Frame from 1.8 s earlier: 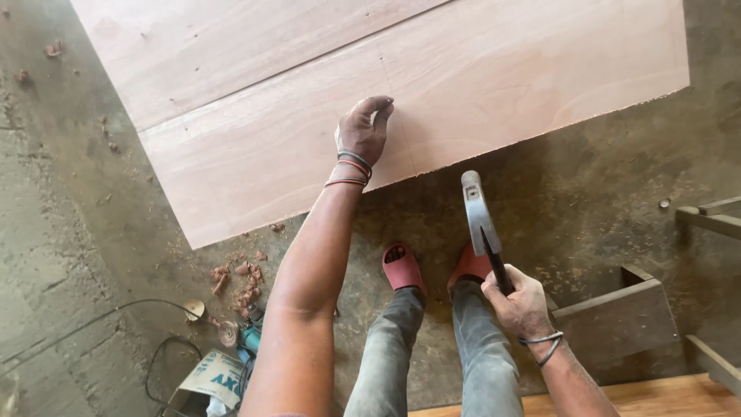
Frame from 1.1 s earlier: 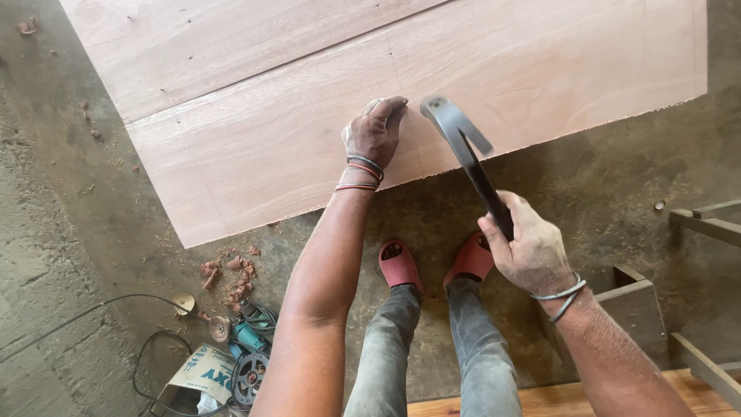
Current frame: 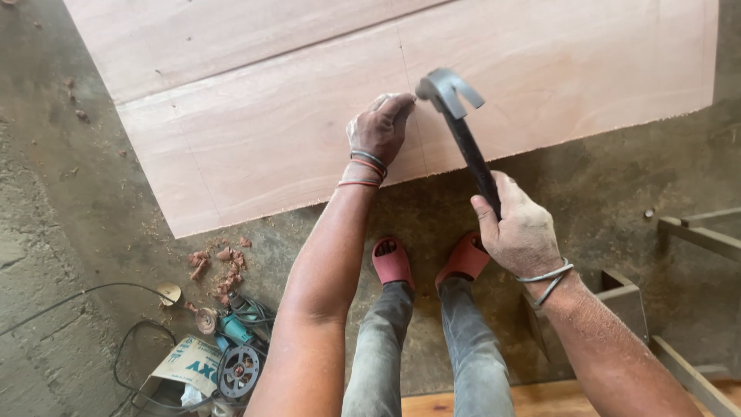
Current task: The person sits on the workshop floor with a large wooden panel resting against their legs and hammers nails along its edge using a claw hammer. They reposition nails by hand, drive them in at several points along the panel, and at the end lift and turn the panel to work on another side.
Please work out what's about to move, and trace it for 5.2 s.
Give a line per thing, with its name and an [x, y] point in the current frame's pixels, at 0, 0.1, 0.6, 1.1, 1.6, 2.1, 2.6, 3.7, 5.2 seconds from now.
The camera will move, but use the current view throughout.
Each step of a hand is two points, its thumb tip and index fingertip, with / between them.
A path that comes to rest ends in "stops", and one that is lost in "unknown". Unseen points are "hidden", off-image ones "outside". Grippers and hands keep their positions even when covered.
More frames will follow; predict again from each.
claw hammer with black handle: [464, 139] [474, 145] [472, 149] [470, 148] [494, 160] [466, 162] [460, 164] [480, 155] [468, 147]
left hand: [410, 107]/[411, 104] [410, 106]/[412, 104] [410, 106]/[412, 102] [408, 105]/[409, 101] [403, 103]/[402, 99] [398, 114]/[395, 112] [397, 118]/[398, 108] [395, 117]/[389, 106] [391, 118]/[385, 116]
right hand: [475, 200]/[487, 178] [480, 199]/[492, 176] [479, 201]/[489, 178] [474, 202]/[487, 179] [484, 195]/[484, 187] [467, 182]/[455, 191] [458, 189]/[448, 196] [479, 200]/[491, 175] [469, 198]/[480, 175]

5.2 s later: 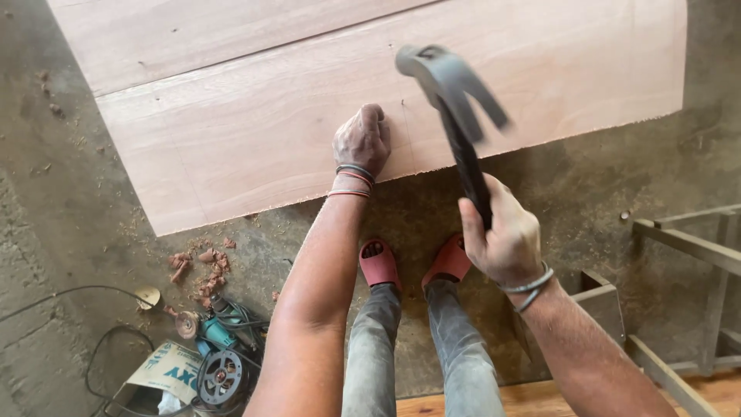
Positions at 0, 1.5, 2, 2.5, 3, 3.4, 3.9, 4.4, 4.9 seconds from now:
claw hammer with black handle: [463, 145] [441, 137] [438, 145] [439, 142] [450, 149] [465, 148] [481, 160] [464, 154] [437, 149]
right hand: [463, 196]/[474, 173] [454, 187]/[464, 178] [452, 189]/[464, 172] [456, 189]/[465, 187] [455, 196]/[460, 194] [454, 191]/[465, 185] [461, 194]/[472, 193] [456, 193]/[466, 184] [449, 190]/[460, 185]

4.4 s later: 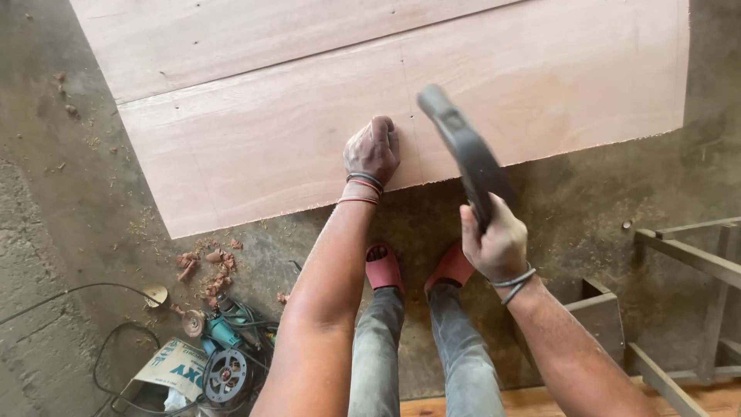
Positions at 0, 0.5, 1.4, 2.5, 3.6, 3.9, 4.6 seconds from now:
claw hammer with black handle: [471, 168] [444, 162] [577, 340] outside [728, 204] [717, 191] [725, 129]
small steel nail: hidden hidden hidden [719, 299] [624, 49] stops
left hand: [393, 129]/[387, 129] [392, 130]/[387, 127] [529, 325]/[533, 311] [694, 273]/[698, 260] [620, 53]/[622, 46] stops
right hand: [463, 205]/[472, 198] [455, 202]/[466, 197] [550, 357]/[550, 357] outside [716, 224]/[712, 228] [708, 214]/[699, 214] [734, 164]/[731, 146]

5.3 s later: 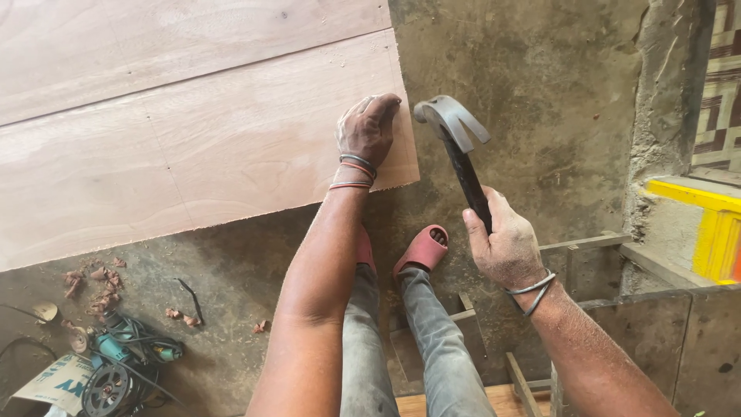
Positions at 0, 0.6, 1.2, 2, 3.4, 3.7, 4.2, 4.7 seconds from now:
claw hammer with black handle: [462, 166] [451, 156] [445, 152] [454, 154] [455, 171] [450, 167] [447, 166] [452, 145]
left hand: [394, 104]/[397, 102] [393, 106]/[394, 103] [395, 107]/[398, 104] [395, 107]/[396, 104] [375, 134]/[369, 121] stops
right hand: [468, 210]/[476, 188] [454, 195]/[463, 170] [451, 191]/[460, 168] [458, 189]/[465, 166] [453, 179]/[440, 187] [451, 175]/[436, 185] [446, 175]/[431, 186] [451, 185]/[460, 170]

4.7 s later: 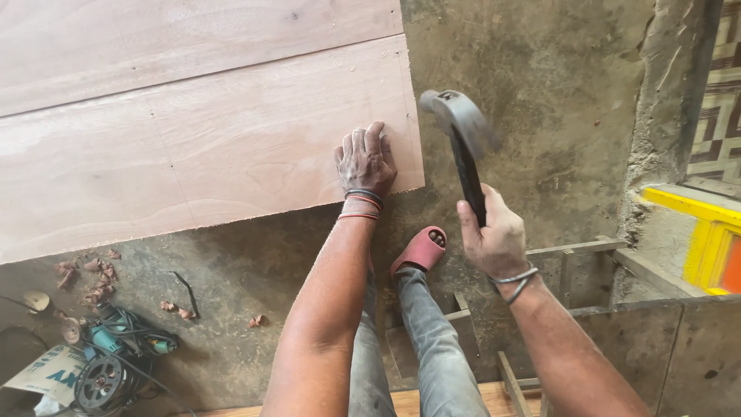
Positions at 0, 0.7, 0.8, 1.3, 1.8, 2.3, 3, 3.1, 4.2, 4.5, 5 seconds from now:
claw hammer with black handle: [464, 160] [475, 158] [494, 184] [469, 157] [462, 156] [448, 153] [484, 162] [522, 217] [512, 205] [441, 151] [436, 157]
right hand: [462, 200]/[471, 186] [473, 197]/[484, 181] [475, 217]/[483, 200] [469, 196]/[479, 182] [466, 192]/[473, 181] [460, 189]/[468, 184] [474, 203]/[486, 188] [488, 232]/[490, 235] [477, 224]/[484, 208] [447, 190]/[457, 186] [442, 191]/[452, 188]

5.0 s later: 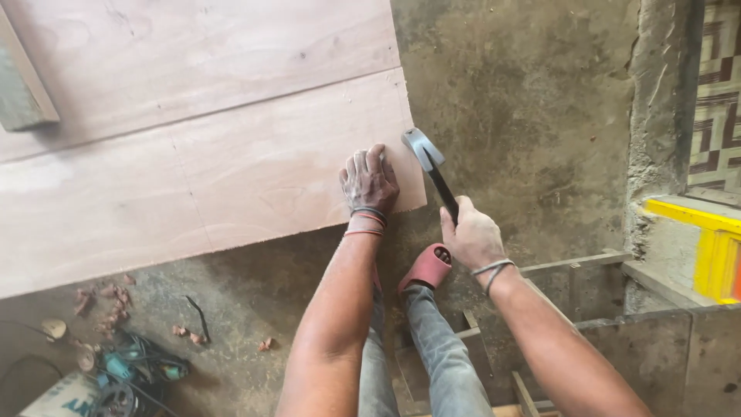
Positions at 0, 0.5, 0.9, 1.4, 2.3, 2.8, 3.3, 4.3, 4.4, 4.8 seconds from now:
claw hammer with black handle: [437, 177] [437, 182] [524, 239] [456, 176] [458, 293] [481, 264] [503, 236] [454, 160] [453, 158] [471, 175]
left hand: [385, 159]/[381, 147] [383, 162]/[378, 147] [383, 158]/[377, 144] [385, 158]/[377, 143] [394, 162]/[376, 136] [388, 162]/[364, 143] [401, 164]/[388, 144] [438, 55]/[415, 60] [437, 58]/[416, 62] [437, 62]/[418, 66]
right hand: [444, 209]/[453, 206] [445, 213]/[455, 212] [479, 246]/[479, 230] [455, 210]/[466, 203] [448, 320]/[448, 313] unknown

